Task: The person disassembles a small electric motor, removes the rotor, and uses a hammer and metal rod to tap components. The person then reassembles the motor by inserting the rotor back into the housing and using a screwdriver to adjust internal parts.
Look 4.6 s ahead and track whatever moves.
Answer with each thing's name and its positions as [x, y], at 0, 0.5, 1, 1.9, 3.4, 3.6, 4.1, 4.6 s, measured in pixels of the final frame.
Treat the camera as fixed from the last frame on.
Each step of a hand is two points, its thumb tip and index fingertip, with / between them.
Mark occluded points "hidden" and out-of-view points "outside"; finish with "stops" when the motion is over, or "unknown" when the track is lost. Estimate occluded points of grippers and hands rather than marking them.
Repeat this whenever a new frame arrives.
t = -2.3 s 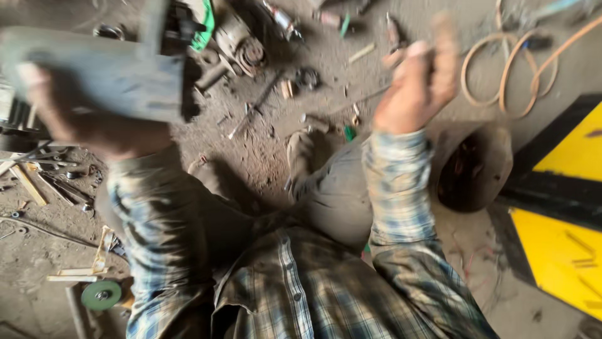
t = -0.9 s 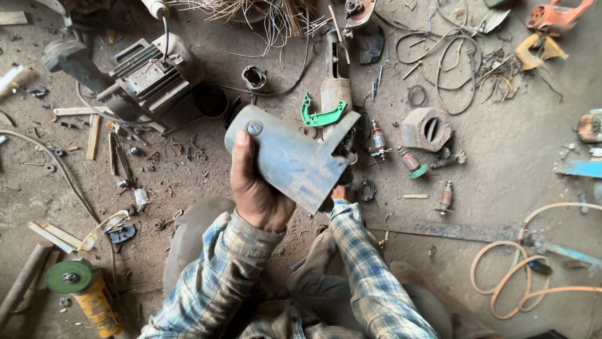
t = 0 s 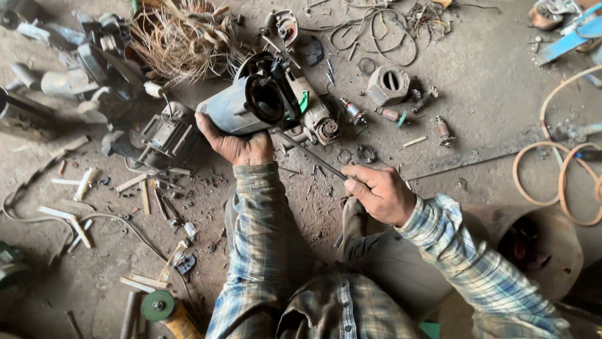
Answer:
gray motor housing: [249, 102] [242, 110] [236, 105] [233, 104] [284, 135] [285, 137] [281, 143] [293, 163]
long metal rod: [325, 166] [328, 172] [284, 179] [320, 170] [375, 170] [371, 180] [373, 194] [388, 185]
left hand: [196, 117]/[212, 96] [196, 125]/[207, 101] [198, 131]/[204, 101] [200, 127]/[204, 98] [241, 103]/[274, 91] [247, 106]/[279, 93] [246, 120]/[286, 105] [269, 129]/[303, 125]
right hand: [349, 183]/[345, 171] [345, 183]/[339, 175] [288, 196]/[280, 181] [333, 183]/[318, 171] [410, 178]/[395, 160] [416, 191]/[391, 171] [399, 202]/[389, 187] [406, 184]/[388, 172]

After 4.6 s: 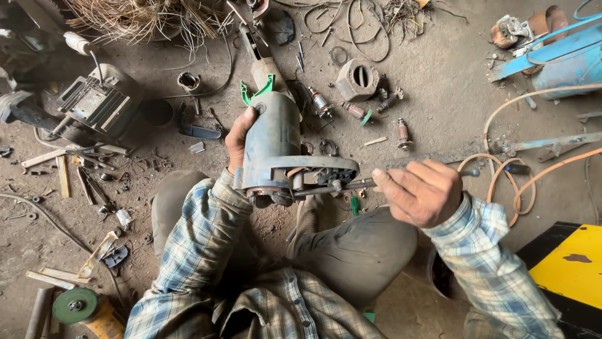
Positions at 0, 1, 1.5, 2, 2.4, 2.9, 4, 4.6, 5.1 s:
gray motor housing: [273, 151] [246, 103] [223, 97] [226, 87] [247, 91] [279, 153] [260, 167] [266, 168] [282, 177]
long metal rod: [378, 183] [335, 182] [316, 174] [282, 183] [284, 188] [336, 144] [287, 155] [295, 148] [333, 136]
left hand: [250, 111]/[285, 109] [193, 93]/[228, 69] [181, 97]/[206, 71] [198, 98]/[211, 69] [203, 94]/[229, 66] [250, 112]/[277, 121] [246, 173]/[240, 156] [251, 178]/[243, 166] [273, 147]/[273, 135]
right hand: [392, 181]/[378, 169] [344, 195]/[337, 185] [322, 186]/[320, 171] [283, 186]/[278, 163] [278, 195]/[271, 183] [320, 149]/[319, 141] [276, 155]/[282, 167] [288, 159]/[284, 154] [329, 129]/[314, 128]

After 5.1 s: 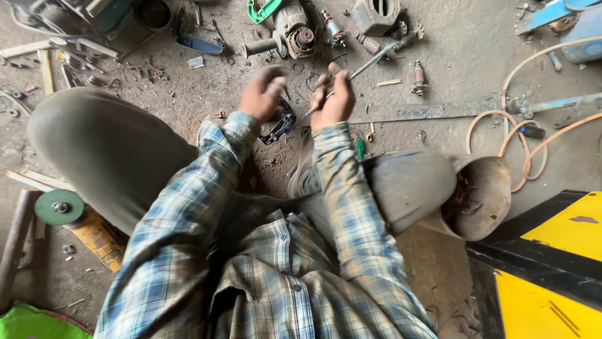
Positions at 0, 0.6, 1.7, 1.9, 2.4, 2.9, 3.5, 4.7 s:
long metal rod: [348, 79] hidden hidden [227, 80] [207, 68] [220, 95] [226, 104] [238, 117]
green-handled screwdriver: [360, 146] hidden [367, 151] [365, 168] [377, 152] [351, 138] [346, 135] [341, 133]
left hand: [281, 82]/[282, 68] [169, 43]/[182, 26] [226, 82]/[235, 79] [203, 81]/[213, 79] [193, 52]/[195, 63] [208, 89]/[212, 95] [216, 102]/[222, 103] [230, 113]/[224, 122]
right hand: [345, 71]/[329, 68] [472, 73]/[461, 70] [357, 163]/[358, 162] [364, 175]/[364, 176] [371, 162]/[371, 158] [345, 152]/[344, 143] [343, 149]/[341, 140] [352, 150]/[350, 142]

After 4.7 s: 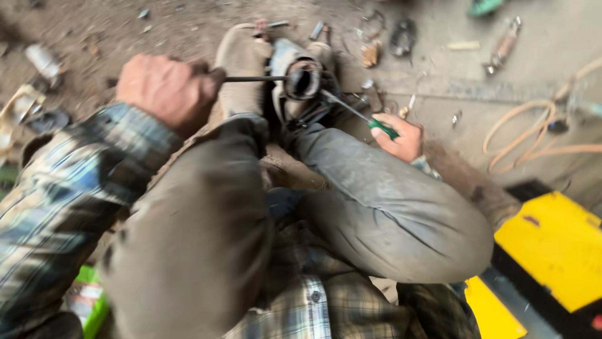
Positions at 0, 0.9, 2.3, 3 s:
long metal rod: [221, 79] [242, 77] [202, 78] [210, 89]
green-handled screwdriver: [375, 124] [367, 140] [339, 125] [335, 119]
left hand: [208, 75]/[197, 82] [224, 71]/[236, 73] [219, 82]/[226, 74] [224, 94]/[231, 85]
right hand: [377, 131]/[379, 117] [369, 143]/[368, 133] [338, 126]/[338, 120] [334, 120]/[335, 114]

